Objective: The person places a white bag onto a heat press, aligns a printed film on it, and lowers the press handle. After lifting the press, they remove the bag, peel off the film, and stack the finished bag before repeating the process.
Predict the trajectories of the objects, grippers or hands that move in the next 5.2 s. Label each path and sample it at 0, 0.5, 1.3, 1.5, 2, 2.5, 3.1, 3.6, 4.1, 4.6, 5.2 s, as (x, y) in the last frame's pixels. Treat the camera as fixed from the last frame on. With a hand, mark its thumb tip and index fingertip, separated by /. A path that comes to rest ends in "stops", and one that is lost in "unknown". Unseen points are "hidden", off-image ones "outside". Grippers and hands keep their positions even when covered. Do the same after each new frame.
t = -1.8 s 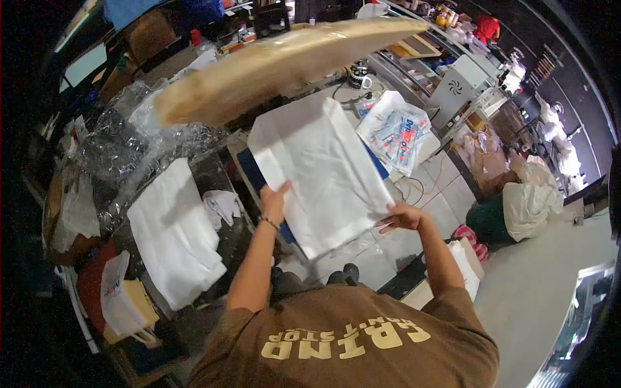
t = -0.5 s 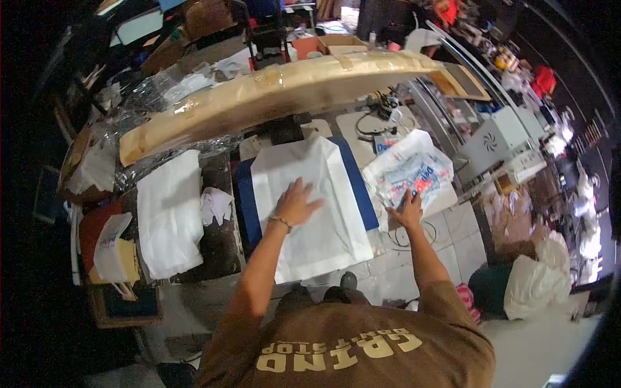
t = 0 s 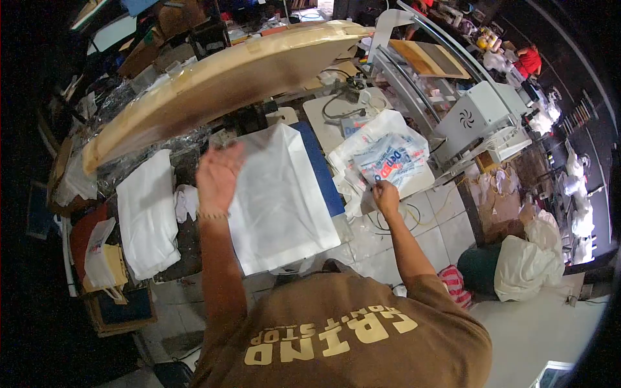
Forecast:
printed logo transfer film: (386, 163) (386, 164) (275, 194) (279, 193) (276, 195) (273, 195) (276, 189) (270, 192) stops
heat press upper platen with handle: (228, 87) (228, 87) (228, 87) (228, 87) (228, 87) (228, 87) (228, 87) (228, 87) (240, 136) (263, 206) (268, 202)
left hand: (210, 148)/(221, 141) (320, 220)/(313, 198) (252, 200)/(246, 189) (268, 208)/(261, 196) (251, 206)/(241, 194) (233, 220)/(225, 210) (264, 204)/(261, 191) (147, 200)/(156, 182) unknown
right hand: (373, 185)/(377, 181) (354, 162)/(357, 167) (295, 205)/(296, 189) (297, 203)/(299, 189) (311, 205)/(317, 187) (326, 220)/(331, 204) (299, 203)/(296, 188) (298, 202)/(296, 186) unknown

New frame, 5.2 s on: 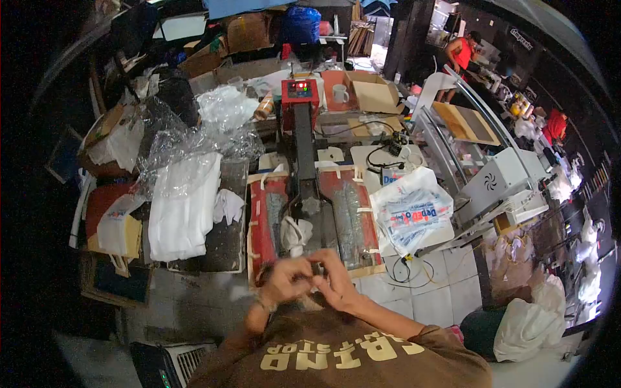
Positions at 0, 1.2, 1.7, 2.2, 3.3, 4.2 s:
heat press upper platen with handle: (312, 221) (310, 227) (315, 176) (319, 132) (297, 128) (297, 128)
crumpled clear plastic wrap: (206, 144) (206, 144) (206, 144) (206, 144) (203, 130) (204, 103)
left hand: (314, 275)/(309, 272) (307, 186)/(299, 189) unknown
right hand: (309, 281)/(310, 259) (295, 316)/(326, 292) unknown

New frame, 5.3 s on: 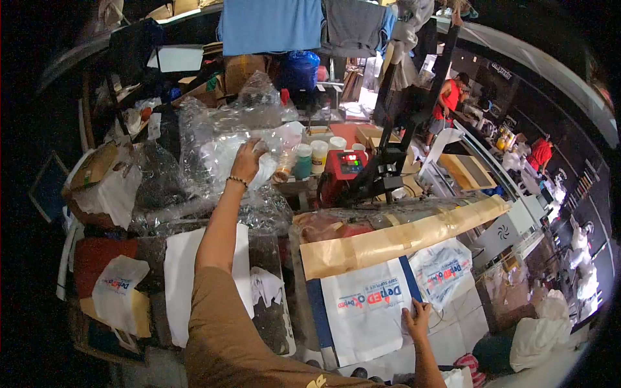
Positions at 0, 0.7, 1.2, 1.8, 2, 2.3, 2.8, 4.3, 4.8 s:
crumpled clear plastic wrap: (243, 141) (239, 179) (261, 273) (302, 296) (282, 237) (172, 250) outside hidden hidden
crumpled clear plastic wrap: (163, 184) (163, 184) (163, 184) (153, 183) (144, 196) (133, 255) (160, 385) hidden hidden
left hand: (257, 153)/(265, 148) (251, 207)/(247, 201) (226, 330)/(237, 321) (176, 190)/(178, 181) (161, 208)/(155, 192) (166, 261)/(143, 243) outside (204, 338)/(198, 338) (208, 355)/(202, 352)
right hand: (405, 309)/(415, 299) (407, 310)/(417, 298) (290, 300)/(290, 294) (307, 334)/(314, 327) (276, 291)/(283, 283) (238, 248)/(243, 238) outside/(212, 383) outside/(355, 387) outside

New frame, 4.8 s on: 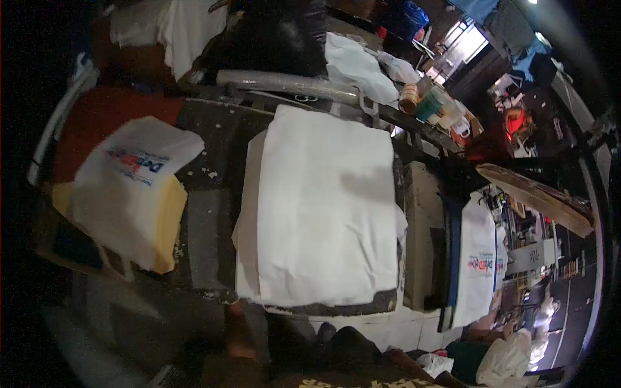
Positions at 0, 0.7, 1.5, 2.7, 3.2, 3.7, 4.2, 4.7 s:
heat press upper platen with handle: (536, 197) (536, 197) (514, 174) (466, 262) (456, 249) (461, 258) (466, 263) (468, 265)
left hand: (226, 290)/(217, 284) (366, 334)/(358, 323) unknown
right hand: (389, 358)/(386, 354) (476, 311)/(468, 309) (481, 304)/(491, 288) (515, 326)/(510, 314) (505, 329)/(505, 327) (502, 327)/(501, 328) (502, 347)/(498, 330) (502, 346)/(498, 328)

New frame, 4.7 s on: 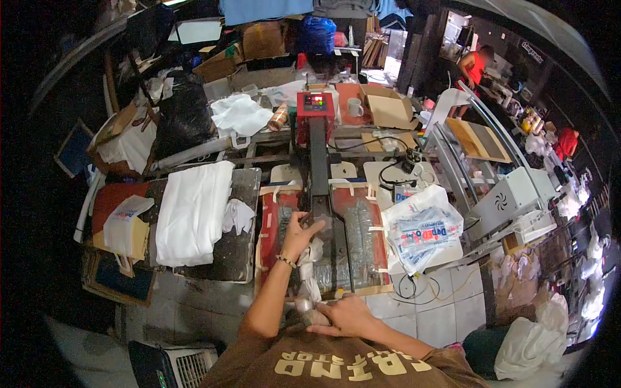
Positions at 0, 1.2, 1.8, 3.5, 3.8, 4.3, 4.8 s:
white tote bag: hidden hidden hidden (325, 239) (244, 234) (131, 223) (131, 223)
printed logo transfer film: (324, 234) (324, 234) (324, 234) (324, 234) (244, 224) (132, 217) (132, 217)
heat press upper platen with handle: (323, 238) (324, 237) (322, 239) (321, 142) (312, 131) stops
left hand: (323, 221)/(308, 212) (323, 220)/(309, 214) (323, 220)/(309, 214) (284, 262)/(275, 260) (192, 224)/(189, 216) (173, 211)/(165, 208) (189, 217)/(184, 218)
right hand: (312, 328)/(323, 305) (311, 328)/(324, 307) (310, 328)/(323, 305) outside (352, 182)/(343, 166) (310, 262)/(310, 250) (270, 260)/(271, 257)

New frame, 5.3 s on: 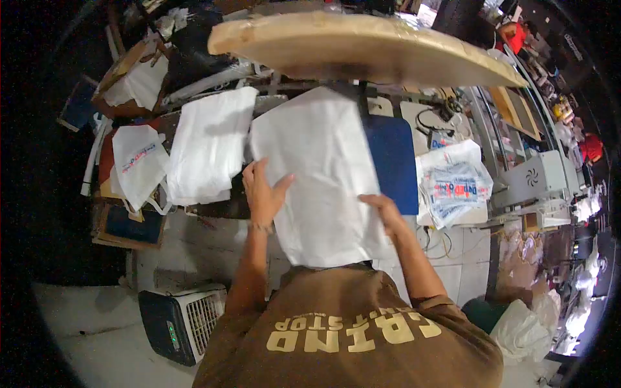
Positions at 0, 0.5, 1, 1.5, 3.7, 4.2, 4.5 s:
heat press upper platen with handle: (364, 50) (364, 50) (364, 50) (364, 50) (389, 173) (366, 179) (365, 179)
white tote bag: (318, 179) (365, 164) (357, 173) (364, 170) (378, 239) hidden hidden
left hand: (296, 177)/(283, 162) (321, 143)/(309, 134) (319, 148)/(304, 131) (338, 171)/(323, 147) (449, 46)/outside (374, 261)/(375, 245) (379, 260)/(372, 247)
right hand: (362, 195)/(357, 195) (413, 246)/(374, 244) (421, 233)/(418, 237) (434, 196)/(438, 193) (356, 290)/(355, 278) (361, 289)/(377, 273) (367, 272)/(378, 269)

